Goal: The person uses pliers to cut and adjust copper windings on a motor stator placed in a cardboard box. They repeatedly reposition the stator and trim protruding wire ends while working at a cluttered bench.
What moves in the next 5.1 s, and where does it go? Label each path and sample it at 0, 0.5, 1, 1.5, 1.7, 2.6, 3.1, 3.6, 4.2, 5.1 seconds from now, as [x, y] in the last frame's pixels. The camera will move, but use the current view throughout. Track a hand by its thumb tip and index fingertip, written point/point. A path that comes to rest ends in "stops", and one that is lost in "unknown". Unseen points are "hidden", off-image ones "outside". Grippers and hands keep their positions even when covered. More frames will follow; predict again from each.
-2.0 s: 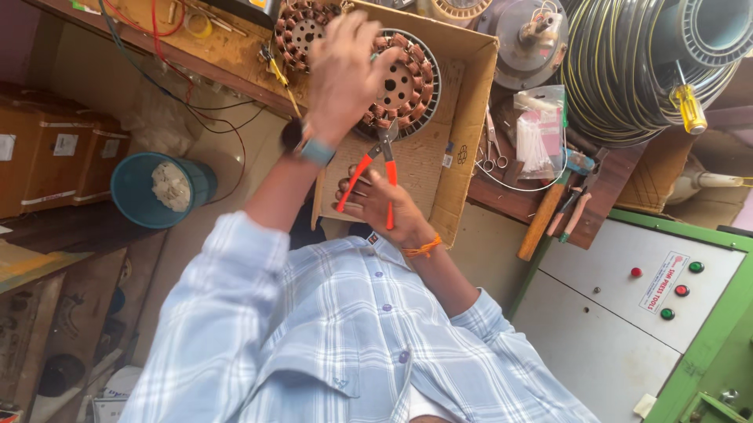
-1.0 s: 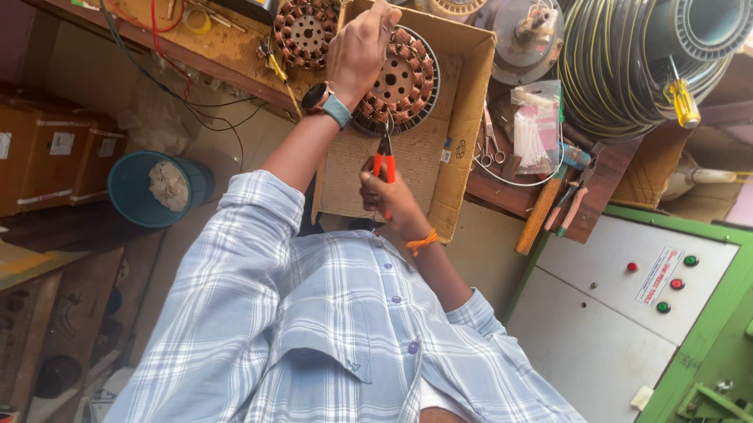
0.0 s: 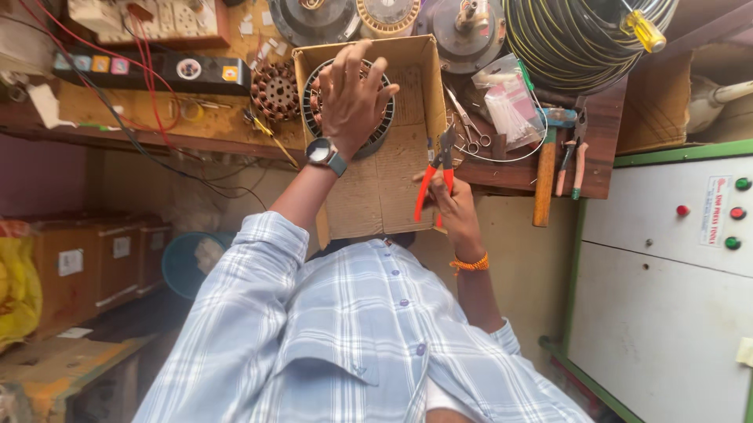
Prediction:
orange-handled cutting pliers: [440, 166] [417, 156] [394, 158] [381, 166] [373, 163] [367, 172] [371, 172] [375, 172] [360, 174] [371, 172]
copper-wound stator on round finned base: [348, 103] [349, 102] [349, 102] [353, 106] [354, 111] [352, 123] [353, 116] [353, 114] [351, 109] [361, 106]
left hand: [396, 83]/[378, 63] [399, 178]/[415, 200] [370, 169]/[361, 191] [366, 40]/[348, 43] [369, 50]/[352, 58] [376, 70]/[358, 78] [348, 66]/[339, 75] [370, 227]/[365, 241] [332, 89]/[321, 91] [340, 55]/[342, 56]
right hand: [438, 176]/[422, 186] [429, 154]/[419, 149] [414, 166]/[405, 157] [405, 168]/[391, 168] [400, 168]/[388, 170] [383, 173]/[388, 154] [394, 170]/[389, 170] [390, 188]/[385, 175] [360, 202]/[346, 196] [372, 197]/[359, 193]

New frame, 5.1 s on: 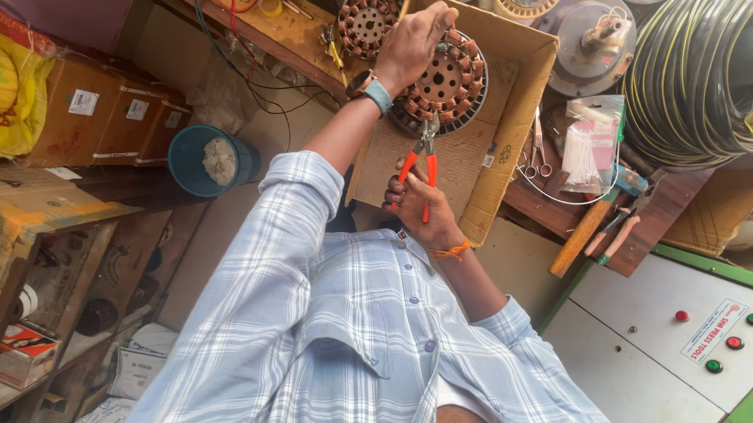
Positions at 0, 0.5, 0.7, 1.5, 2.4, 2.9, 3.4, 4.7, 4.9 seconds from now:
orange-handled cutting pliers: [424, 153] [451, 152] [455, 154] [532, 181] [538, 179] [531, 183] [520, 184] [469, 148] [448, 155]
copper-wound stator on round finned base: [439, 80] [455, 77] [458, 77] [435, 82] stops
left hand: [451, 17]/[449, 18] [463, 16]/[457, 17] [467, 12]/[459, 16] [516, 58]/[486, 48] [418, 121]/[475, 36] [410, 117]/[476, 55] [397, 125]/[464, 87] [446, 155]/[433, 181] [423, 128]/[407, 144]
right hand: [414, 178]/[401, 168] [432, 183]/[428, 166] [442, 174]/[438, 160] [534, 198]/[508, 182] [556, 199]/[543, 173] [541, 200]/[534, 181] [524, 201]/[518, 180] [476, 170]/[478, 151] [465, 181]/[464, 164]

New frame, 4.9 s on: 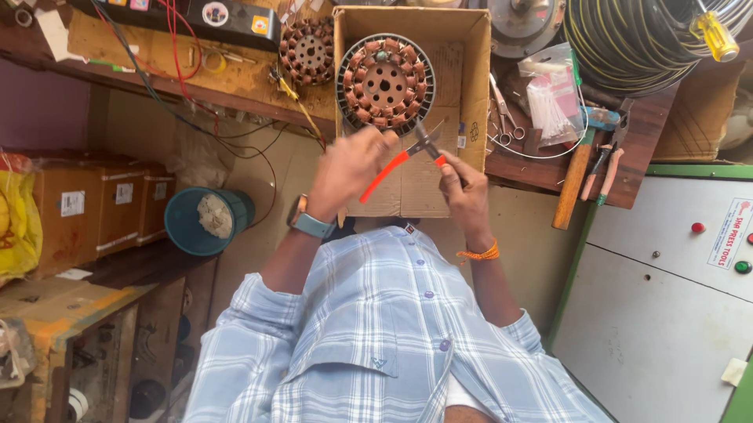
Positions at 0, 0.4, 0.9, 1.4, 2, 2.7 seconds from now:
orange-handled cutting pliers: [421, 148] [402, 149] [400, 153] [397, 152] [409, 149] [402, 141]
left hand: [388, 132]/[378, 150] [382, 6]/[369, 18] [402, 37]/[383, 48] [405, 37]/[383, 45] [419, 44]/[397, 43] [384, 47]/[370, 45]
right hand: [444, 168]/[438, 152] [425, 166]/[417, 154] [422, 167]/[414, 171] [410, 168]/[412, 158] [420, 162]/[426, 136] [429, 154]/[421, 140]

